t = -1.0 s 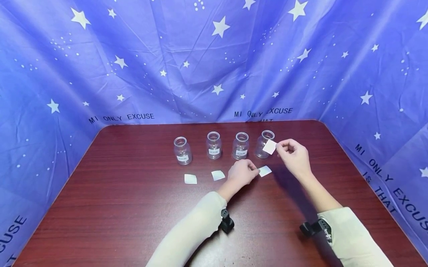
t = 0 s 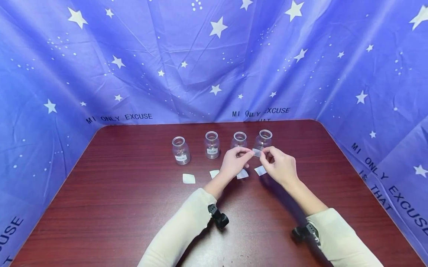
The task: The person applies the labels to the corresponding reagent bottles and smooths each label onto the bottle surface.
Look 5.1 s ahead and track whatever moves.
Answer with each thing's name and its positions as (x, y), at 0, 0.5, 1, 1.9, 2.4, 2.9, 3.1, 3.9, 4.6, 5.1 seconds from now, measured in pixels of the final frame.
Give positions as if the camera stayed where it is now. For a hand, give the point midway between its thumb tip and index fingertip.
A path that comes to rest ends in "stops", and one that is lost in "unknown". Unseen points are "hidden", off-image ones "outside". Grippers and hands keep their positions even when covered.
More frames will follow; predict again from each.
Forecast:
white printed adhesive label: (257, 153) (253, 155) (255, 159) (263, 160) (266, 159) (268, 156) (267, 155) (266, 152) stops
left hand: (256, 153) (254, 156) (252, 160) (261, 160) (264, 159) (266, 157) (265, 156) (264, 153) stops
right hand: (267, 154) (259, 161) (267, 170) (272, 161) (275, 160) (277, 156) (277, 155) (275, 152) stops

